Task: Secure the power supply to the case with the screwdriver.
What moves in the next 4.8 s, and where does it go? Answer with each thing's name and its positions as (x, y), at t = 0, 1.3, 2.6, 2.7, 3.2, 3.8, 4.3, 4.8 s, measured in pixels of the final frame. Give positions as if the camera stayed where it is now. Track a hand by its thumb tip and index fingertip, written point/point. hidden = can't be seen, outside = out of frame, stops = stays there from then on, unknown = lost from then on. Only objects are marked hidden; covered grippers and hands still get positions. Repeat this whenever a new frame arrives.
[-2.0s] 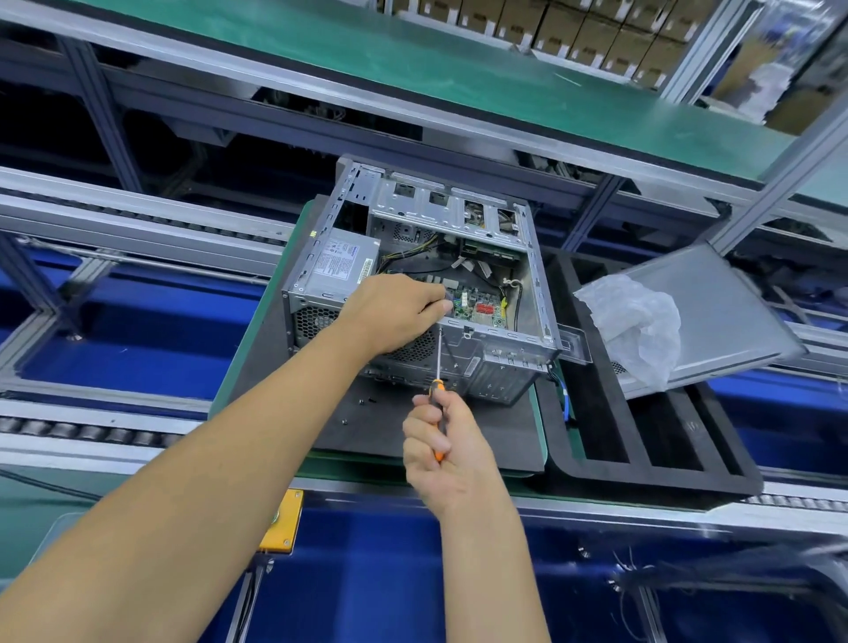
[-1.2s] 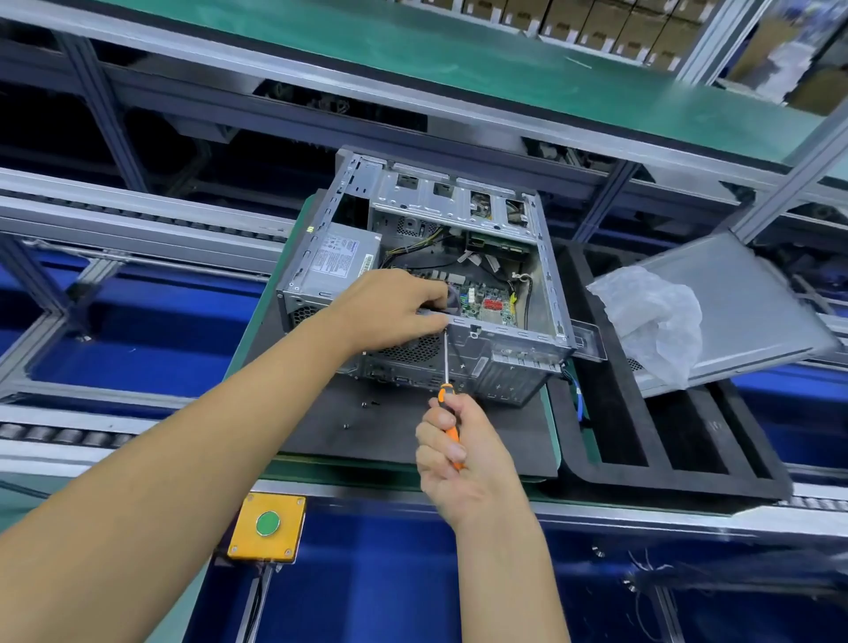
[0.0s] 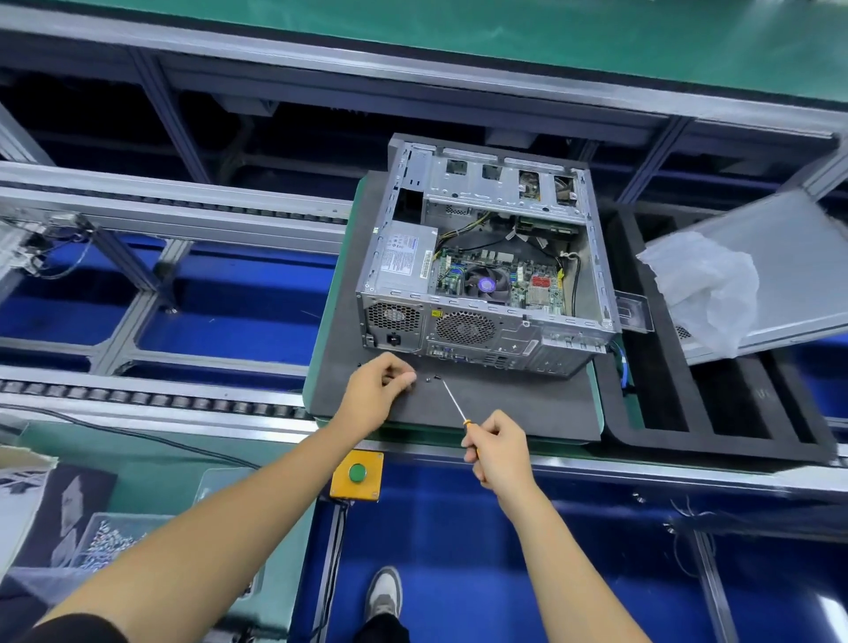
orange-handled screwdriver: (466, 422) (489, 406) (487, 397) (487, 396) (488, 397) (488, 398) stops
left hand: (411, 376)/(411, 377) (491, 357)/(494, 365) (477, 274)/(472, 257) (487, 263)/(470, 262) (490, 293)/(462, 294) (504, 294)/(466, 298) (508, 326)/(478, 306) (505, 327)/(480, 307)
right hand: (471, 429)/(477, 444) (487, 420)/(489, 425) (486, 410)/(490, 418) (486, 411)/(491, 418) (487, 412)/(491, 416) (482, 411)/(496, 420) (487, 410)/(494, 419) (476, 415)/(473, 414)

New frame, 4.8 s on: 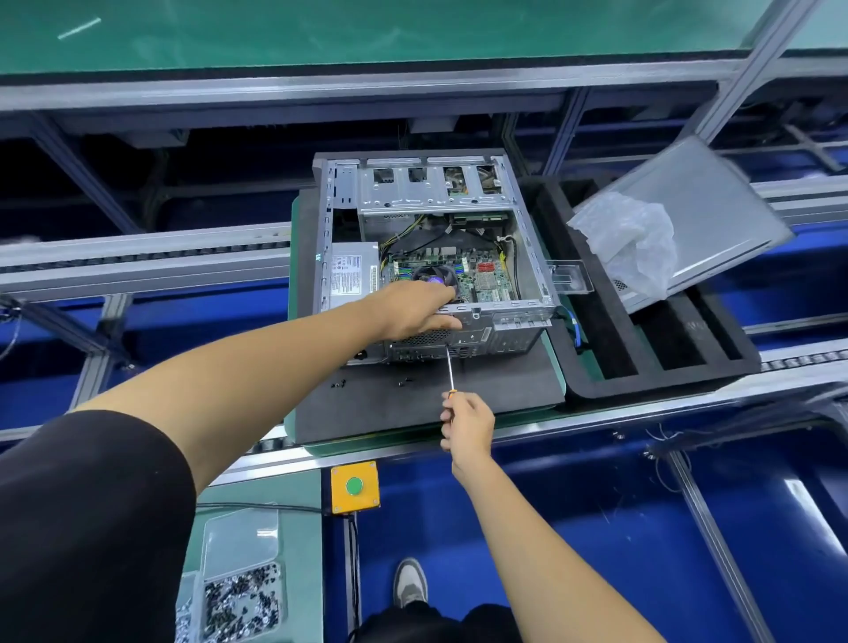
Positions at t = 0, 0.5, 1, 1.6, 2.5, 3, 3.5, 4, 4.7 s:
left hand: (458, 323)/(432, 309) (459, 324)/(432, 310) (459, 323)/(433, 309) (459, 324)/(433, 308) (460, 333)/(451, 307) (456, 319)/(440, 303) stops
right hand: (451, 407)/(448, 406) (450, 405)/(450, 410) (456, 402)/(458, 408) (454, 401)/(464, 405) (455, 403)/(465, 411) (463, 398)/(465, 410) (447, 408)/(449, 408) (455, 401)/(459, 411) (441, 404)/(447, 410)

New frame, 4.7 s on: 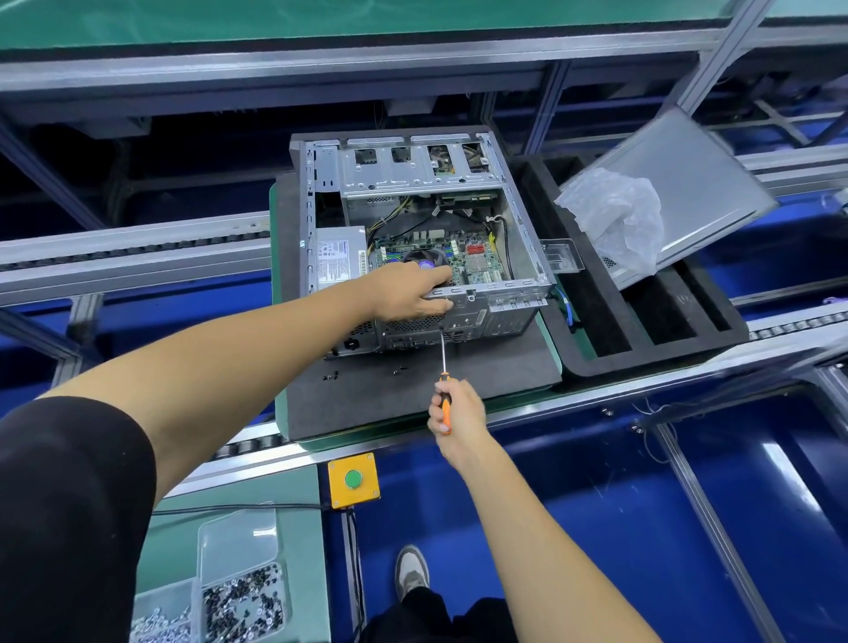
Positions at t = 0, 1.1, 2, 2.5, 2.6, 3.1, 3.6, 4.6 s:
right hand: (438, 391)/(446, 396) (461, 383)/(466, 394) (456, 385)/(468, 388) (456, 389)/(448, 398) (464, 383)/(459, 394) (444, 388)/(449, 393) (458, 387)/(468, 392) (430, 396)/(437, 395)

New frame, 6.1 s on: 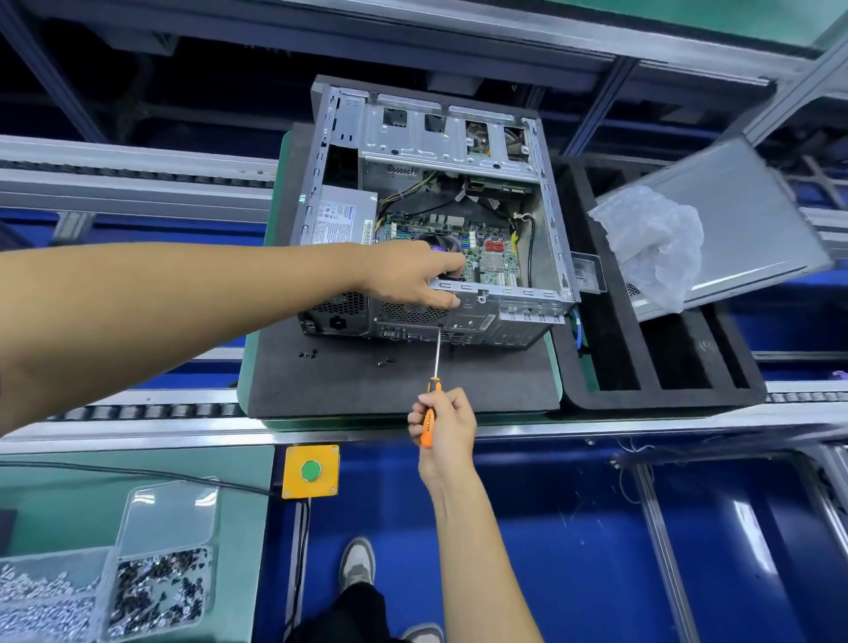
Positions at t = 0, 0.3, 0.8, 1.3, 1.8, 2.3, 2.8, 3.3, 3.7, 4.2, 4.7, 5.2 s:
orange-handled screwdriver: (435, 386) (451, 385) (460, 365) (462, 366) (464, 366) (467, 364) (468, 363) (464, 364) (462, 364) (452, 365) stops
left hand: (457, 300)/(442, 279) (448, 310)/(444, 277) (455, 321)/(447, 279) (459, 314)/(445, 279) (459, 313)/(447, 280) (459, 311)/(449, 280) (459, 311)/(449, 279) (459, 311)/(443, 280) (458, 313)/(445, 281) (457, 312)/(443, 280) (459, 311)/(445, 280) (447, 295)/(438, 280)
right hand: (419, 402)/(437, 410) (451, 402)/(446, 414) (460, 387)/(462, 395) (463, 385)/(466, 400) (465, 379)/(472, 397) (471, 377)/(478, 392) (473, 378)/(479, 392) (464, 379)/(467, 395) (463, 374)/(467, 393) (446, 385)/(452, 394) (447, 380)/(449, 381) (436, 379)/(457, 388)

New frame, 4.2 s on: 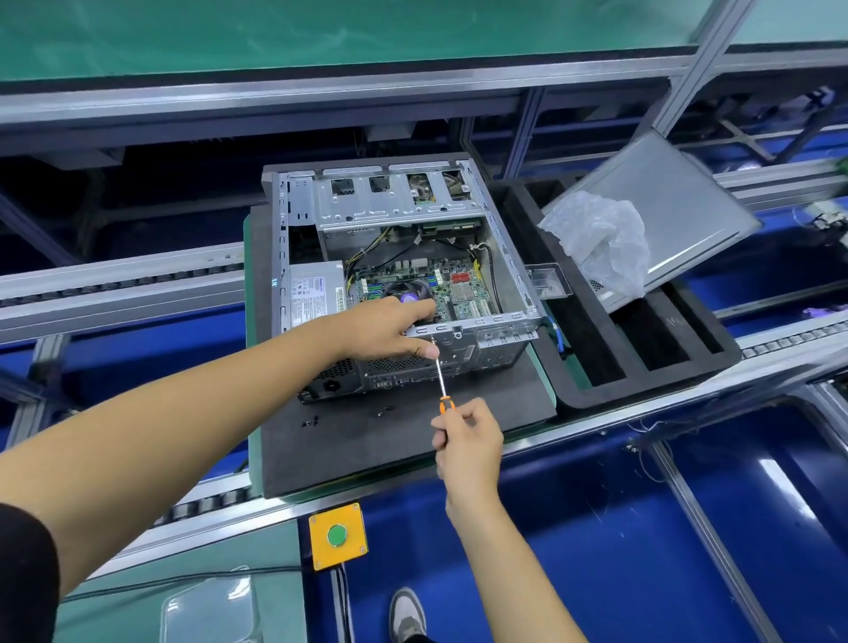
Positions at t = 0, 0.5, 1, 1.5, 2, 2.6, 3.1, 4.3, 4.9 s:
orange-handled screwdriver: (445, 402) (449, 399) (446, 400) (447, 400) (460, 400) (459, 405) (459, 402) (448, 420) (432, 420)
left hand: (438, 351)/(419, 325) (440, 351)/(420, 325) (426, 338)/(414, 325) (426, 337)/(414, 329) (430, 337)/(430, 321) (425, 346)/(422, 340) (427, 345)/(422, 343) (380, 408)/(377, 412) (372, 393)/(386, 401)
right hand: (444, 422)/(452, 430) (444, 417)/(446, 418) (434, 419)/(454, 423) (436, 418)/(451, 419) (450, 423)/(469, 426) (451, 429)/(469, 432) (451, 427)/(469, 430) (456, 422)/(468, 424) (441, 429)/(452, 429)

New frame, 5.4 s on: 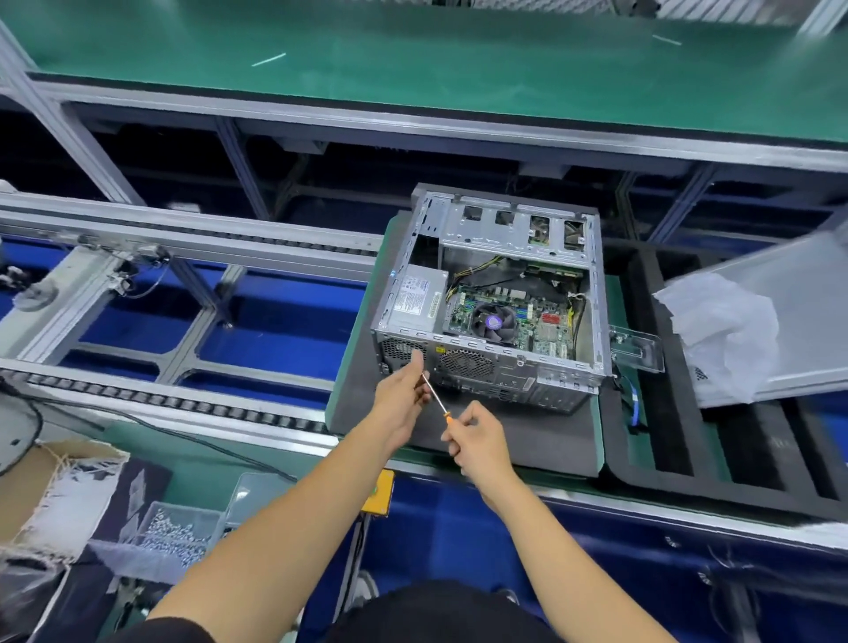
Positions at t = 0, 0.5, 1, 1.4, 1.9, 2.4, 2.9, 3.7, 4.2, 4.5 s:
orange-handled screwdriver: (448, 416) (449, 418) (446, 406) (442, 404) (436, 403) (439, 404) (439, 403) (443, 402) (436, 400) (444, 403)
small black screw: (423, 374) (437, 372) (444, 359) (443, 353) stops
left hand: (422, 353)/(428, 372) (443, 352)/(447, 373) (444, 354)/(456, 358) (442, 350)/(456, 358) (413, 326)/(418, 351) (444, 327)/(456, 331) stops
right hand: (452, 429)/(459, 432) (448, 435)/(448, 440) (441, 419)/(442, 423) (436, 416)/(437, 423) (427, 416)/(427, 422) (436, 416)/(428, 422) (438, 417)/(431, 421) (432, 424)/(436, 429) (424, 418)/(434, 422) (437, 416)/(435, 415)

